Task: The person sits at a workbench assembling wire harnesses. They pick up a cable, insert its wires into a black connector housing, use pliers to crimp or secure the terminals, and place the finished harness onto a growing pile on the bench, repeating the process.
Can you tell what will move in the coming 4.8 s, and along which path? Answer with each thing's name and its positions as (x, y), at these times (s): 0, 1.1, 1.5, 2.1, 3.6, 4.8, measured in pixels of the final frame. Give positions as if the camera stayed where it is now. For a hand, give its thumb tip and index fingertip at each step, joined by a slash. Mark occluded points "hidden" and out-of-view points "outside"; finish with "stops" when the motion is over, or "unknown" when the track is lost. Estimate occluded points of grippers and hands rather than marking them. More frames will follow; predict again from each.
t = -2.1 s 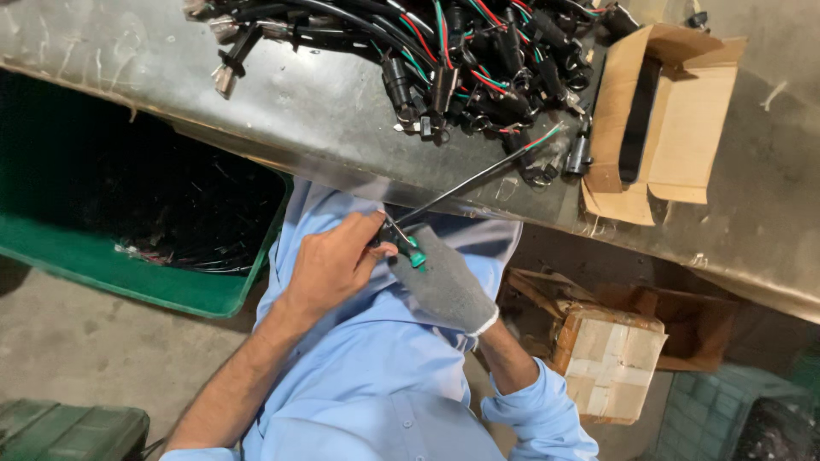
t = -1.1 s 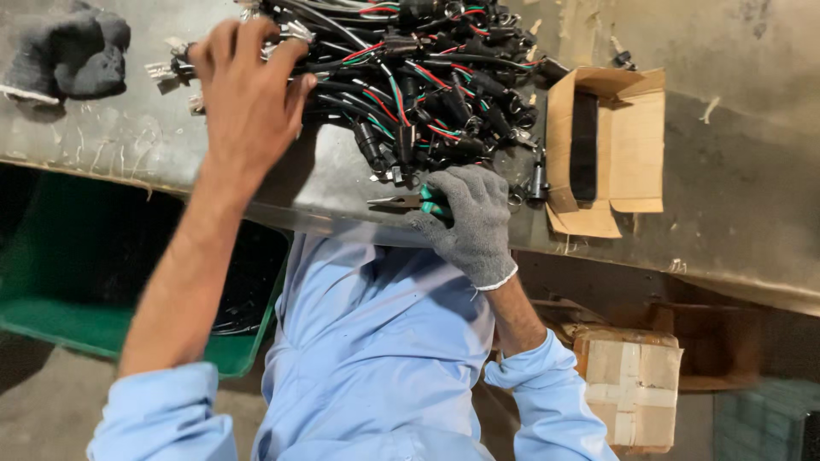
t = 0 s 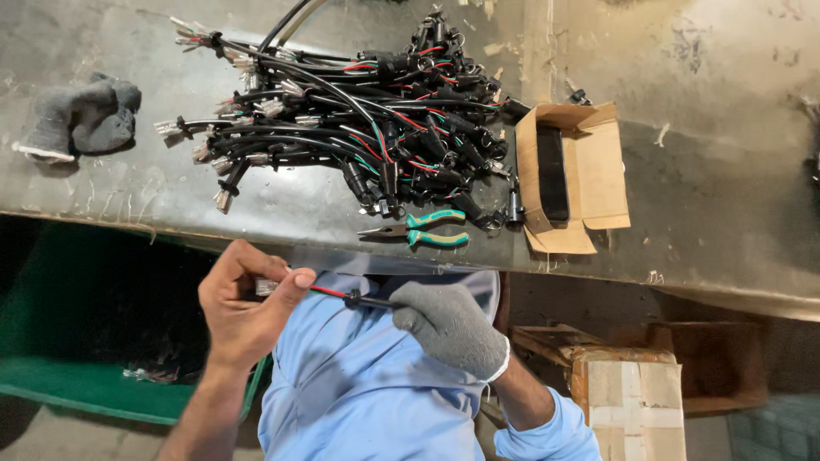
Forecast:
green-handled pliers: (413, 230) (413, 230) (413, 230) (413, 230) (410, 304) (408, 314)
black wire harness with connector housing: (372, 301) (423, 299) (440, 267) (459, 271) (419, 241) (423, 256)
left hand: (312, 277)/(285, 278) (371, 314)/(368, 300) (387, 317)/(388, 299) (388, 318)/(391, 301) (381, 319)/(358, 284) (389, 332)/(378, 312)
right hand: (390, 316)/(392, 301) (384, 312)/(379, 298) (389, 313)/(395, 296) (390, 320)/(399, 304) (400, 304)/(405, 287) (397, 319)/(389, 292)

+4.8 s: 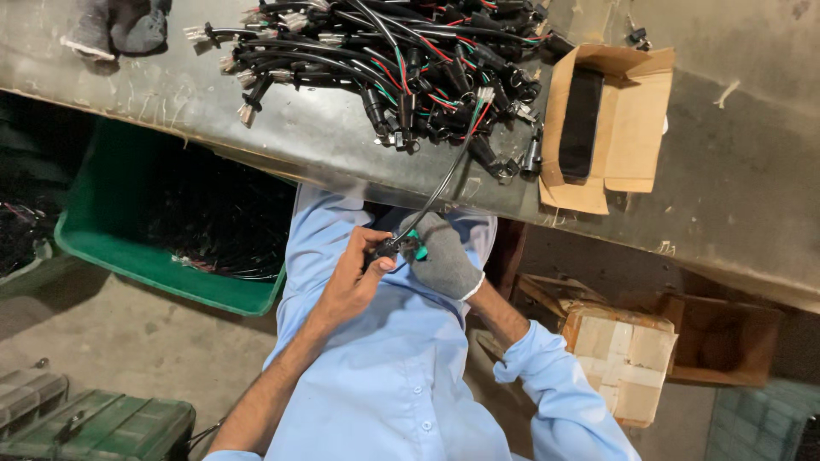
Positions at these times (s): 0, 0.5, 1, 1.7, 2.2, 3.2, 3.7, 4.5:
green-handled pliers: (414, 245) (411, 245) (412, 253) (408, 268) (398, 257) (401, 245) (411, 244) (397, 230)
black wire harness with connector housing: (437, 192) (441, 193) (434, 203) (436, 199) (433, 199) (437, 189) (434, 192) (354, 129)
left hand: (394, 258)/(387, 239) (396, 261)/(386, 240) (390, 258)/(384, 239) (389, 255)/(376, 232) (380, 243)/(375, 215) (379, 239)/(379, 224) (387, 242)/(377, 220) (327, 218)/(330, 210)
right hand: (404, 247)/(400, 222) (397, 252)/(394, 222) (401, 262)/(403, 246) (399, 283)/(413, 273) (384, 267)/(398, 264) (381, 248)/(393, 234) (394, 252)/(408, 237) (390, 242)/(392, 216)

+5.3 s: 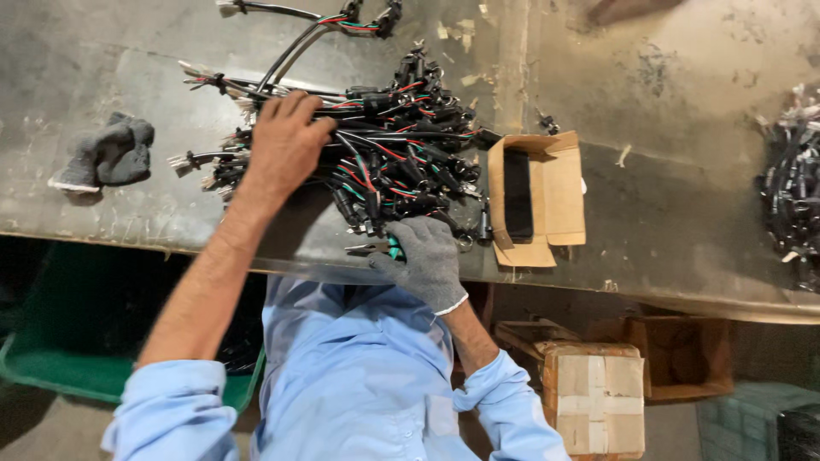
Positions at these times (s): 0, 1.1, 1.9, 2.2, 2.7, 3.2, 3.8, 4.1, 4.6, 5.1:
green-handled pliers: (387, 248) (396, 247) (396, 247) (396, 247) (396, 247) (396, 247) (396, 247) (396, 247) (396, 247) (411, 302)
black wire harness with connector housing: (338, 136) (381, 316) (425, 268) (433, 285) (440, 288) (450, 291) (448, 293) (430, 268) (420, 271) (400, 264)
left hand: (340, 128)/(345, 103) (330, 293)/(312, 295) (365, 314)/(372, 303) (370, 307)/(376, 304) (384, 327)/(381, 320) (388, 323)/(395, 307) (387, 320)/(394, 308) (391, 317)/(392, 301) (379, 308)/(384, 292) (368, 320)/(355, 290)
right hand: (372, 256)/(388, 223) (372, 328)/(365, 307) (396, 302)/(389, 292) (390, 316)/(387, 301) (390, 330)/(381, 302) (383, 337)/(391, 322) (382, 336)/(387, 319) (385, 316)/(392, 299) (375, 307)/(379, 296) (386, 295)/(400, 277)

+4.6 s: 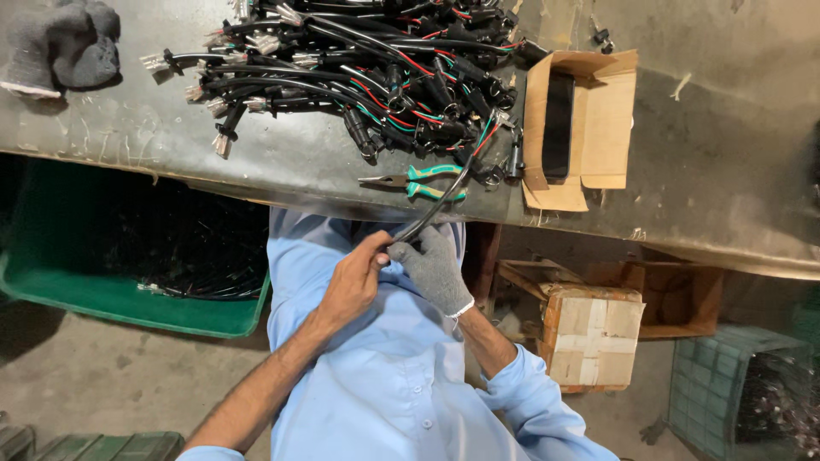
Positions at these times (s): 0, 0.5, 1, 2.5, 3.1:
green-handled pliers: (411, 182) (424, 241) (421, 244) (394, 264) (388, 259)
black wire harness with connector housing: (436, 209) (415, 201) (426, 215) (417, 206) (412, 205)
left hand: (389, 245)/(394, 228) (377, 257)/(363, 225) (375, 265)/(367, 242) (375, 251)/(368, 224) (373, 242)/(367, 215)
right hand: (385, 244)/(388, 232) (397, 232)/(413, 214) (395, 230)/(390, 232) (380, 275)/(398, 270) (376, 267)/(390, 260)

